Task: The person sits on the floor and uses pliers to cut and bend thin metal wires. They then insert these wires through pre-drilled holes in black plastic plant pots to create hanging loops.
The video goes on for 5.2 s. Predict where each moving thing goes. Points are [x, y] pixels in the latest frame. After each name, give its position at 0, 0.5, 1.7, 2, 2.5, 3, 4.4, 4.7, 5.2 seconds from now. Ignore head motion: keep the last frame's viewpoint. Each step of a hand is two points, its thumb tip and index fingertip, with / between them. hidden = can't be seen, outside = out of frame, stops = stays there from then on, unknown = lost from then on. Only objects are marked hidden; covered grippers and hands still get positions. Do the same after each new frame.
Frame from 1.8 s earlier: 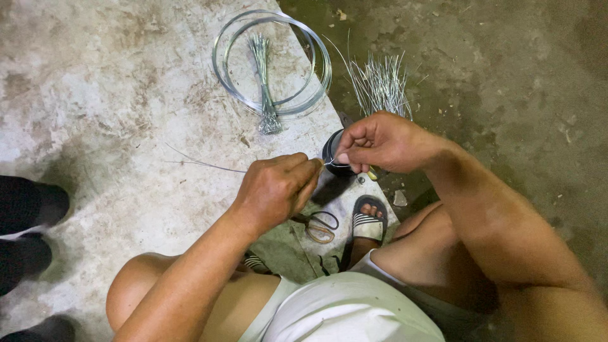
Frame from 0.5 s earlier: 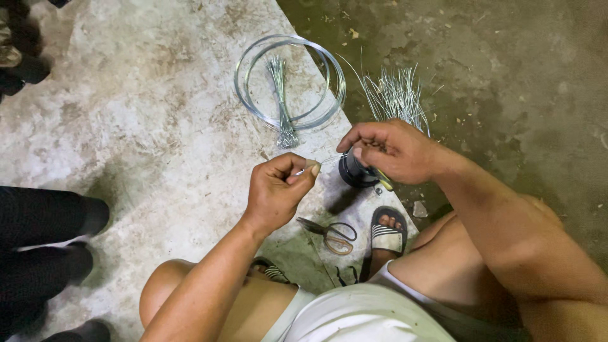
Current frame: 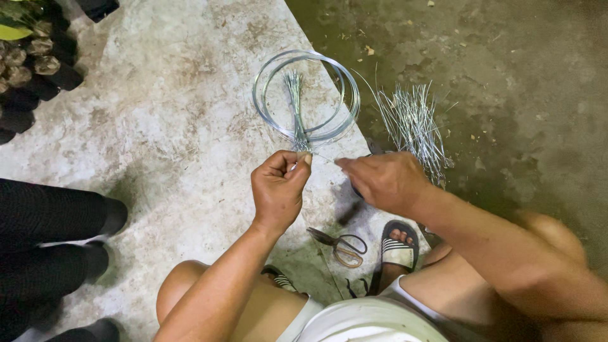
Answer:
thin metal wire strands: [321, 158] [324, 182] [319, 164] [334, 181] [321, 172] [338, 190] [326, 182] [340, 192] [329, 185]
left hand: [308, 160]/[310, 160] [325, 180]/[323, 176] [316, 170]/[312, 168] [332, 189]/[329, 188] [316, 174]/[313, 176] [329, 198]/[330, 196] [319, 186]/[315, 185] [328, 199]/[327, 199] [322, 191]/[320, 189]
right hand: [352, 176]/[340, 163] [343, 211]/[335, 201] [346, 215]/[339, 205] [344, 165]/[346, 161] [342, 202]/[331, 198] [348, 163]/[346, 160] [350, 214]/[343, 209] [349, 162]/[343, 161] [351, 207]/[343, 201]

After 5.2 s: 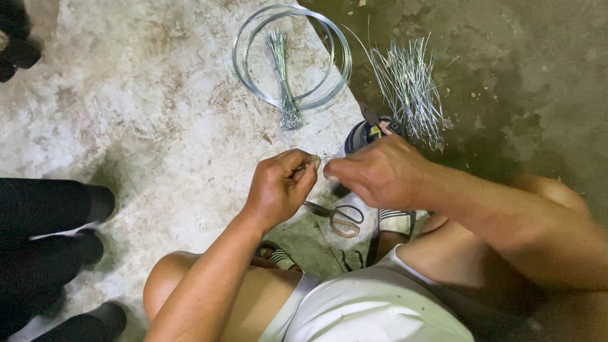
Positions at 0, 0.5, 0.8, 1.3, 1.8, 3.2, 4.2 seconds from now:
thin metal wire strands: [322, 159] [317, 152] [314, 145] [309, 146] [299, 143] [362, 136] [301, 131]
left hand: [315, 166]/[312, 164] [311, 157]/[309, 164] [307, 150]/[302, 153] [305, 144]/[303, 153] [292, 127]/[294, 136] [321, 170]/[321, 175] [320, 149]/[330, 142]
right hand: [347, 182]/[338, 176] [328, 170]/[325, 169] [335, 189]/[328, 186] [335, 173]/[321, 167] [322, 171]/[318, 171] [420, 85]/[438, 97] [330, 160]/[334, 155]

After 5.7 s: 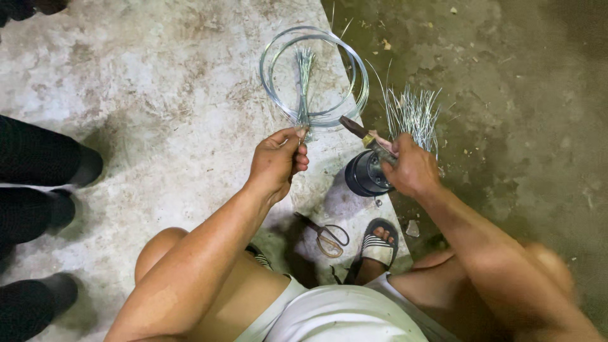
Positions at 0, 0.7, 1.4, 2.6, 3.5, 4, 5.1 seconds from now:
thin metal wire strands: [325, 81] [347, 85] [352, 92] [328, 62] [350, 75] [377, 110] [373, 76]
pliers with yellow and pink handles: [371, 139] [348, 137] [351, 146] [385, 156] [389, 159] hidden [385, 159]
left hand: [301, 132]/[307, 133] [315, 138]/[318, 143] [319, 144]/[323, 147] [305, 130]/[307, 122] [322, 142]/[323, 135] [326, 156]/[331, 148] [321, 142]/[324, 139]
right hand: [385, 163]/[399, 147] [366, 167]/[370, 134] [370, 173]/[368, 151] [392, 179]/[402, 168] [337, 180]/[340, 167] [385, 144]/[382, 139] [381, 193]/[403, 161]

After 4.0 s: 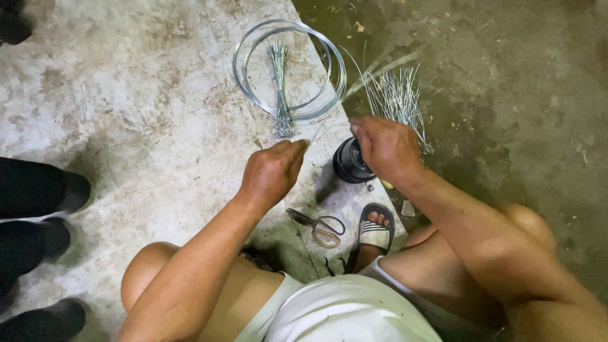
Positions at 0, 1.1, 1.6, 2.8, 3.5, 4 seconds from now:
thin metal wire strands: [346, 97] [335, 63] [320, 63] [320, 75] [326, 80] [332, 59]
pliers with yellow and pink handles: hidden [368, 144] [356, 127] [328, 154] stops
left hand: [301, 151]/[305, 142] [293, 138]/[297, 134] [283, 132]/[283, 129] [288, 143]/[280, 132] [287, 134]/[282, 135] [286, 134]/[283, 133]
right hand: [359, 130]/[356, 126] [368, 178]/[386, 143] [366, 149]/[374, 132] [330, 174]/[321, 159] [326, 177]/[317, 167] [328, 178]/[318, 161]

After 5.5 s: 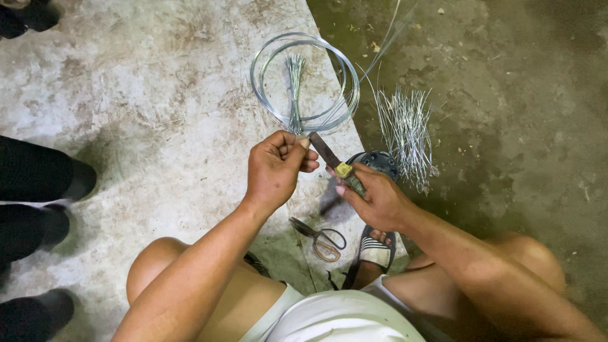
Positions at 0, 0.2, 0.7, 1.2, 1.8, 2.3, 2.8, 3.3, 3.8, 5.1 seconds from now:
thin metal wire strands: [359, 80] [359, 77] [359, 75] [360, 74] [343, 83] [375, 93] [413, 117] [422, 120] [412, 115] [405, 125]
pliers with yellow and pink handles: [341, 169] [341, 169] [340, 170] [341, 170] [369, 150] [384, 158] [402, 160] [445, 164] stops
left hand: [304, 142]/[307, 146] [304, 140]/[307, 147] [305, 140]/[308, 145] [303, 140]/[306, 147] [303, 142]/[314, 141] [314, 154]/[322, 152] [325, 170]/[331, 171] [331, 182]/[335, 191] [333, 179]/[339, 188] [318, 169]/[316, 166]
right hand: [342, 190]/[335, 173] [339, 186]/[332, 171] [338, 192]/[333, 180] [338, 190]/[332, 176] [364, 168]/[376, 161] [378, 180]/[393, 167] [351, 167]/[342, 156] [344, 181]/[339, 182] [347, 175]/[341, 174] [485, 89]/[475, 91]

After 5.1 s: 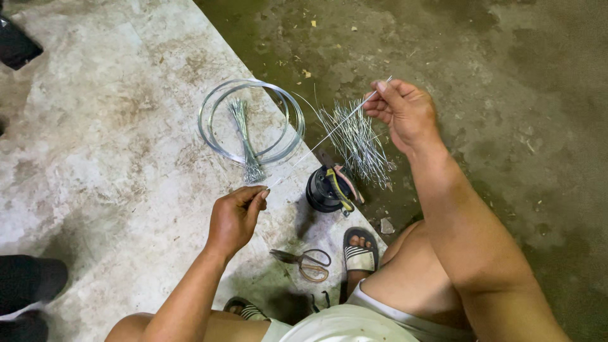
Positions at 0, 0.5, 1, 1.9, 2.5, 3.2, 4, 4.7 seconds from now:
thin metal wire strands: [328, 136] [313, 136] [329, 136] [327, 138] [302, 155] [299, 206] [277, 197] [261, 178]
left hand: [265, 197]/[264, 193] [268, 202]/[273, 201] [273, 197]/[272, 191] [273, 199]/[272, 192] [303, 226]/[304, 226] [308, 240]/[309, 242] [280, 212]/[282, 211] [271, 215]/[271, 216]
right hand: [383, 87]/[376, 91] [373, 95]/[365, 82] [297, 167]/[293, 174] [361, 103]/[348, 114] [299, 185]/[292, 187] [299, 216]/[297, 220] [378, 155]/[391, 166] [339, 159]/[374, 140]

